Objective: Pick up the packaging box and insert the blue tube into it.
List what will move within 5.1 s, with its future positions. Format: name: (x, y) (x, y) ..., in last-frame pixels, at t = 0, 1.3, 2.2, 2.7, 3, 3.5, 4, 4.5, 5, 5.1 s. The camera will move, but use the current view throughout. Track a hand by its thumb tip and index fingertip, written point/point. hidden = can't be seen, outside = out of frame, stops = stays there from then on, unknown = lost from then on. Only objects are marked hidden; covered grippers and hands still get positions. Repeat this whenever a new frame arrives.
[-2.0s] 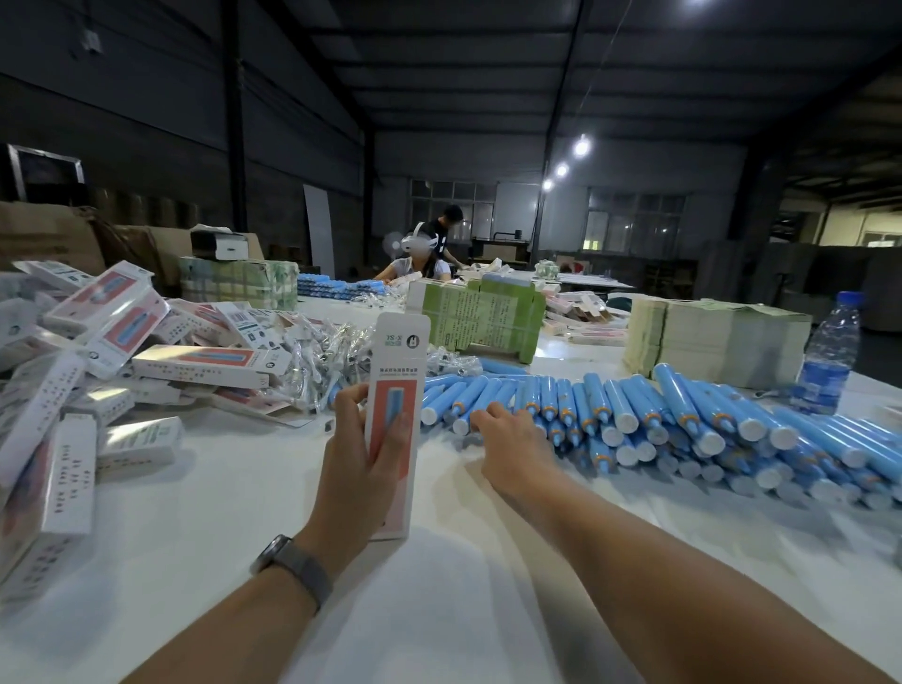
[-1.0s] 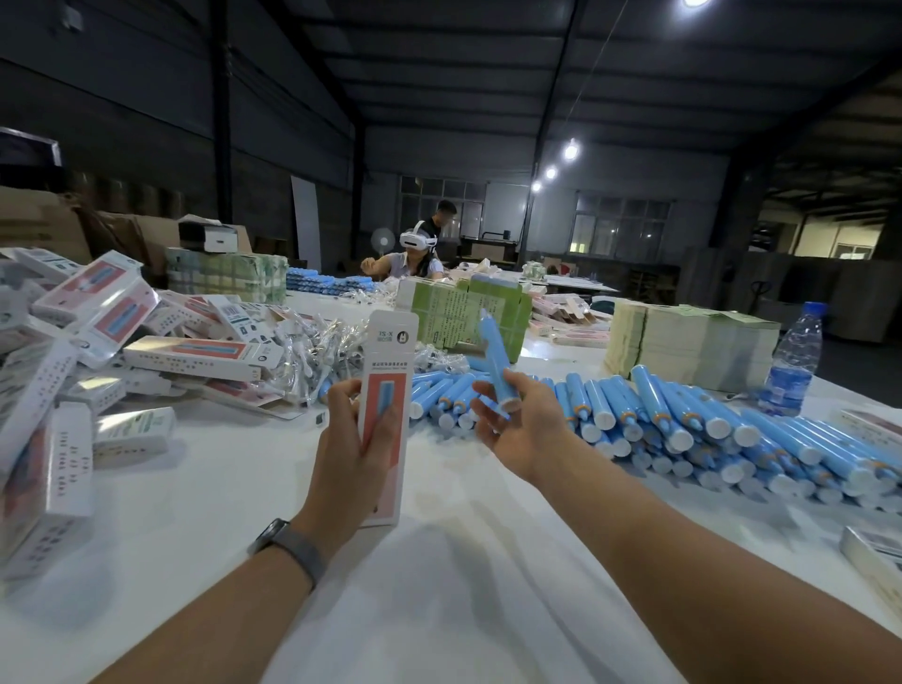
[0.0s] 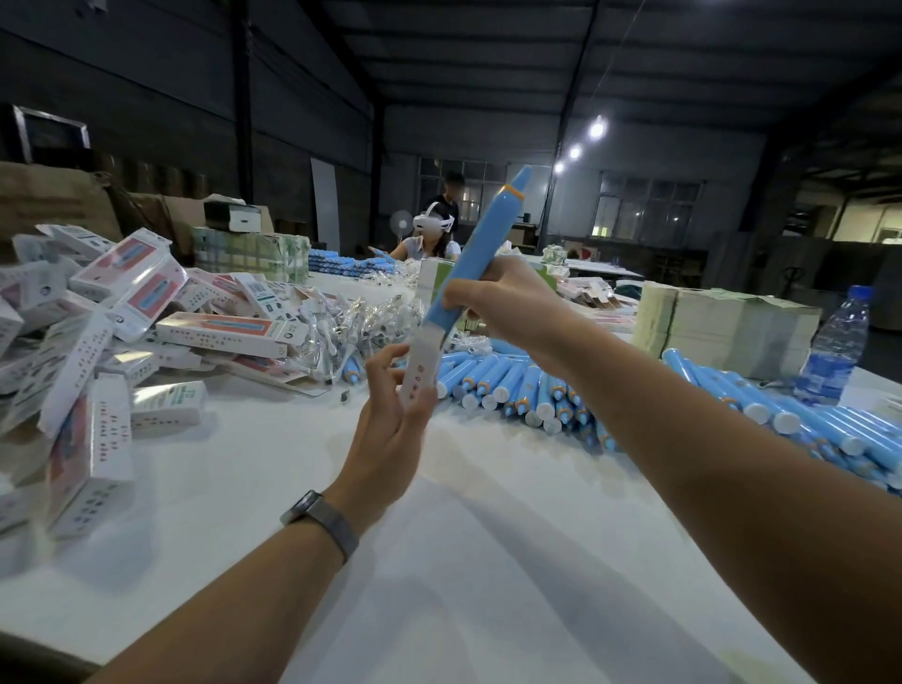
white and pink packaging box: (423, 369) (422, 387) (304, 354) (327, 343) (353, 347) (405, 368) (418, 387) (416, 398) stops
blue tube: (481, 248) (428, 301) hidden hidden hidden hidden hidden hidden hidden hidden
small clear-wrapped applicator: hidden hidden hidden hidden (395, 303) (425, 282) hidden hidden hidden hidden
left hand: (430, 377)/(413, 351) (420, 379)/(407, 364) (321, 344)/(297, 340) (344, 346)/(327, 339) (369, 353)/(348, 355) (420, 376)/(397, 377) (432, 382)/(419, 372) (413, 362)/(403, 318) (409, 360)/(406, 327) (409, 360)/(405, 327)
right hand: (439, 295)/(447, 302) (411, 309)/(427, 258) (371, 406)/(355, 386) (338, 389)/(337, 384) (386, 312)/(388, 304) (413, 300)/(422, 275) (422, 313)/(430, 293) (424, 323)/(433, 311) (419, 326)/(417, 334) (418, 327)/(419, 341)

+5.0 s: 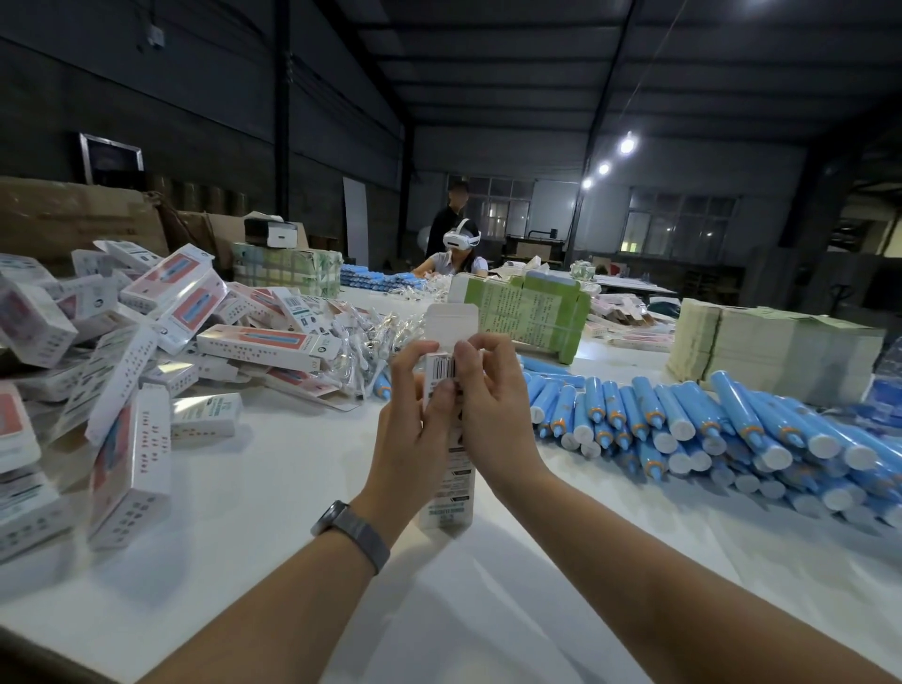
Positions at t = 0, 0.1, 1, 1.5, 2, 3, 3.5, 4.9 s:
white and pink packaging box: (450, 419) (448, 419) (449, 438) (449, 439) (446, 442) (449, 441) (449, 442) (591, 465)
left hand: (449, 379)/(447, 344) (449, 378)/(446, 344) (447, 381)/(440, 330) (452, 380)/(437, 329) (448, 378)/(442, 337) (452, 382)/(446, 339) (449, 379)/(441, 330) (463, 398)/(459, 345)
right hand: (459, 343)/(457, 351) (458, 344)/(458, 359) (452, 350)/(443, 356) (443, 353)/(432, 348) (442, 353)/(430, 352) (446, 344)/(428, 334) (446, 347)/(426, 339) (552, 411)/(588, 332)

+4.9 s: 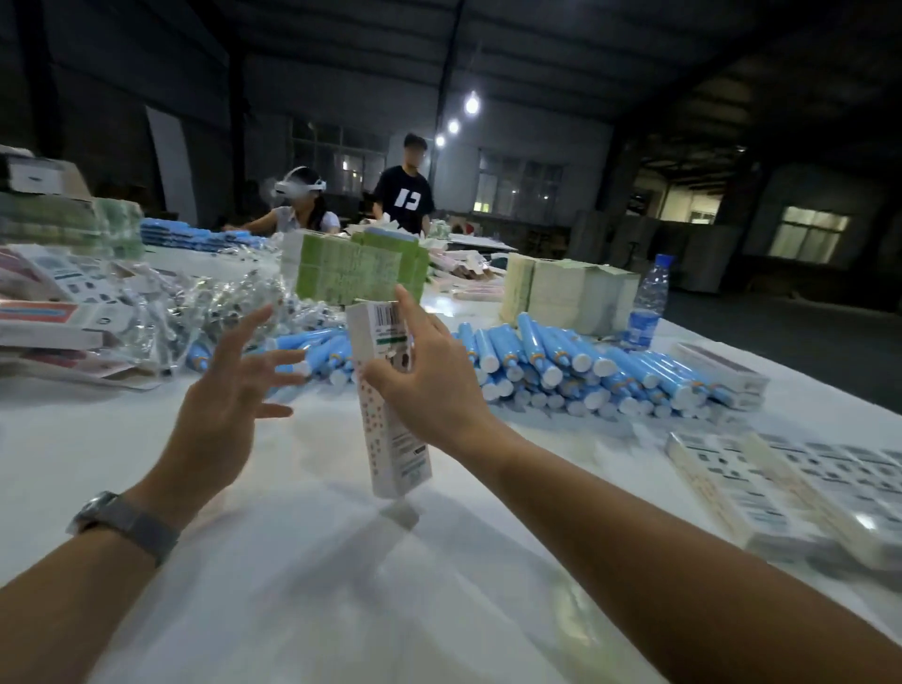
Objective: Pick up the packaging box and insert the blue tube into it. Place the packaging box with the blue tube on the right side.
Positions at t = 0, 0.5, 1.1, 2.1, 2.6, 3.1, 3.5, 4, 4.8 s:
white and pink packaging box: (390, 399) (827, 520) (818, 494) hidden hidden hidden hidden hidden hidden
white and pink packaging box: hidden hidden hidden outside (167, 348) (268, 372) (256, 358) (267, 355) (274, 356)
blue tube: hidden hidden hidden hidden hidden hidden hidden (410, 364) (322, 236)
right hand: (364, 357)/(398, 281) (753, 461)/(770, 478) (537, 431)/(525, 409) (274, 442)/(266, 424) (276, 442)/(275, 415) (295, 441)/(290, 410) (417, 377)/(418, 349) (417, 343)/(414, 338) (345, 171)/(370, 148)

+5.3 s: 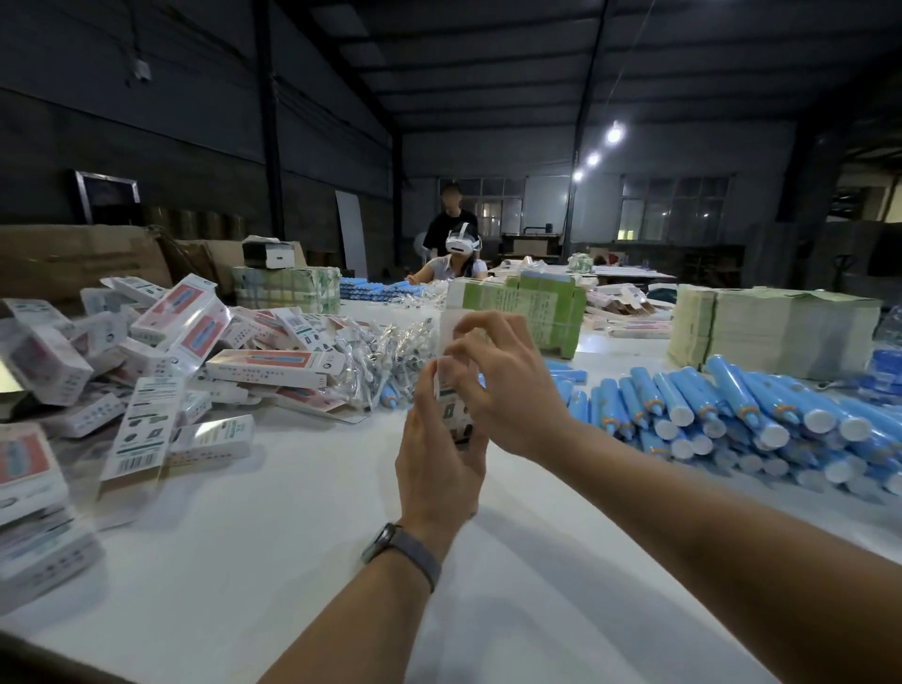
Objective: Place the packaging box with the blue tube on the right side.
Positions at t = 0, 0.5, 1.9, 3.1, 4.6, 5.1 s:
white and pink packaging box: (457, 409) (370, 377) (401, 374) (452, 382) (459, 422) (458, 423)
left hand: (481, 418)/(428, 355) (382, 399)/(356, 380) (408, 402)/(386, 378) (460, 408)/(438, 384) (449, 386)/(448, 352) (450, 384)/(448, 351)
right hand: (446, 359)/(450, 358) (432, 401)/(424, 379) (399, 387)/(400, 394) (467, 346)/(466, 342) (458, 359)/(468, 329) (457, 358)/(457, 367)

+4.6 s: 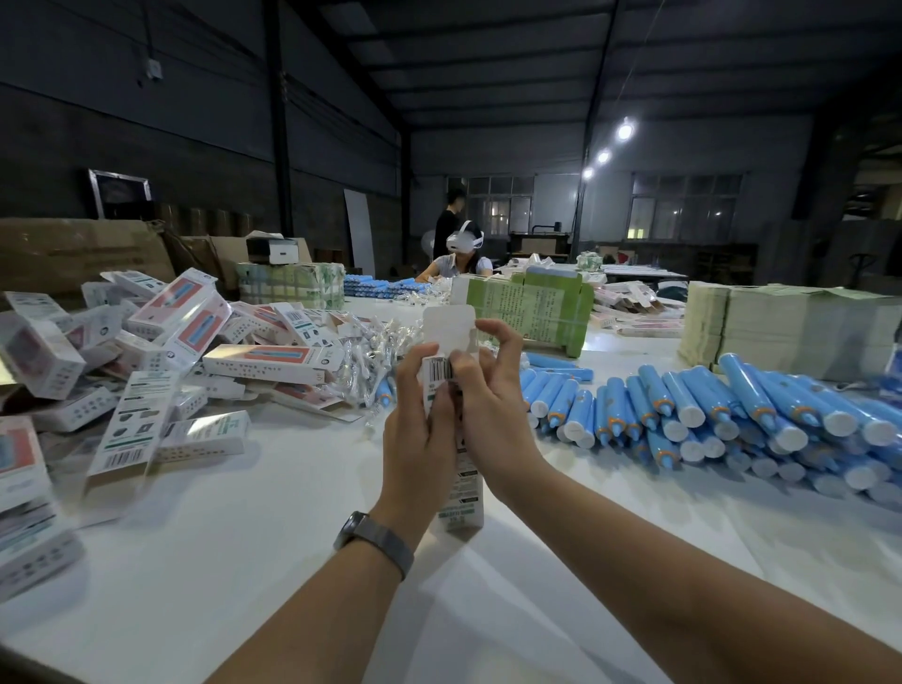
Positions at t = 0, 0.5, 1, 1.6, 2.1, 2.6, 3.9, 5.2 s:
white and pink packaging box: (455, 419) (454, 420) (456, 437) stops
left hand: (445, 381)/(443, 346) (446, 379)/(444, 344) (456, 377)/(417, 332) (450, 375)/(438, 333) (449, 379)/(439, 337) (449, 379)/(436, 334) (442, 379)/(438, 339) (432, 371)/(437, 343)
right hand: (455, 353)/(465, 321) (454, 352)/(452, 361) (456, 356)/(446, 345) (440, 351)/(436, 345) (444, 357)/(442, 361) (443, 343)/(439, 350) (439, 340)/(441, 357) (438, 350)/(451, 349)

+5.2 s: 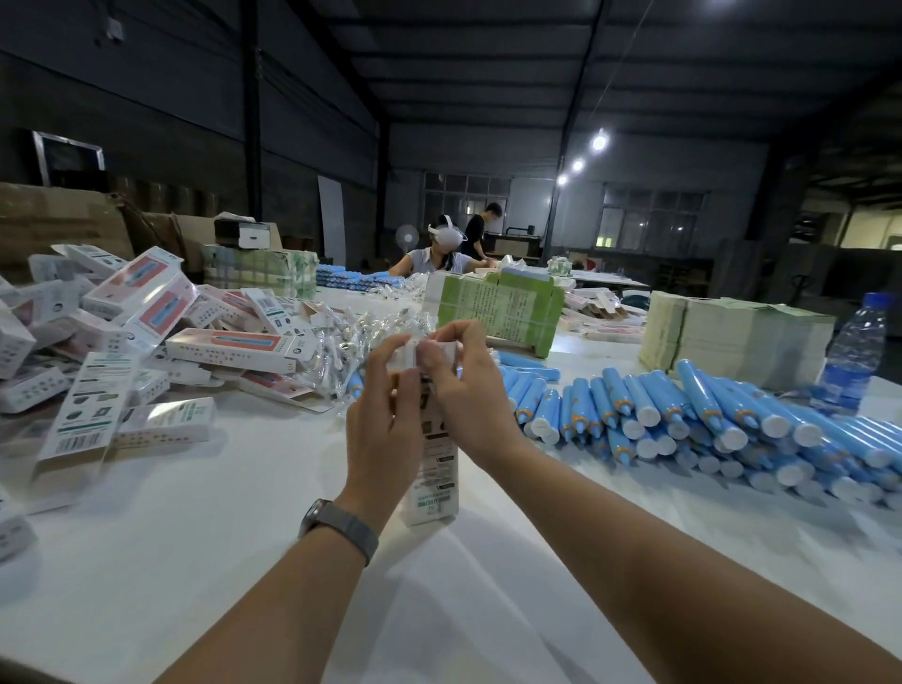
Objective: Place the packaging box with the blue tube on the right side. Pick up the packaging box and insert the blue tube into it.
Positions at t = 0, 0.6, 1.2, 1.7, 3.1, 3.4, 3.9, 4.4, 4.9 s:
white and pink packaging box: (430, 434) (570, 512) outside outside hidden hidden hidden hidden hidden
white and pink packaging box: (87, 413) hidden hidden hidden (106, 378) (269, 338) (429, 449) (409, 395) (423, 413)
left hand: (412, 364)/(418, 337) (496, 413)/(504, 388) (473, 451)/(495, 450) (477, 455)/(493, 456) (191, 432)/(151, 377) (284, 349)/(297, 341) (404, 438)/(445, 409) (430, 390)/(403, 386) (453, 401)/(422, 386)
right hand: (419, 344)/(431, 343) (511, 472)/(534, 382) outside outside (434, 474)/(434, 468) (430, 478)/(436, 442) (432, 456)/(439, 407) (514, 431)/(500, 399) (535, 408)/(539, 406)

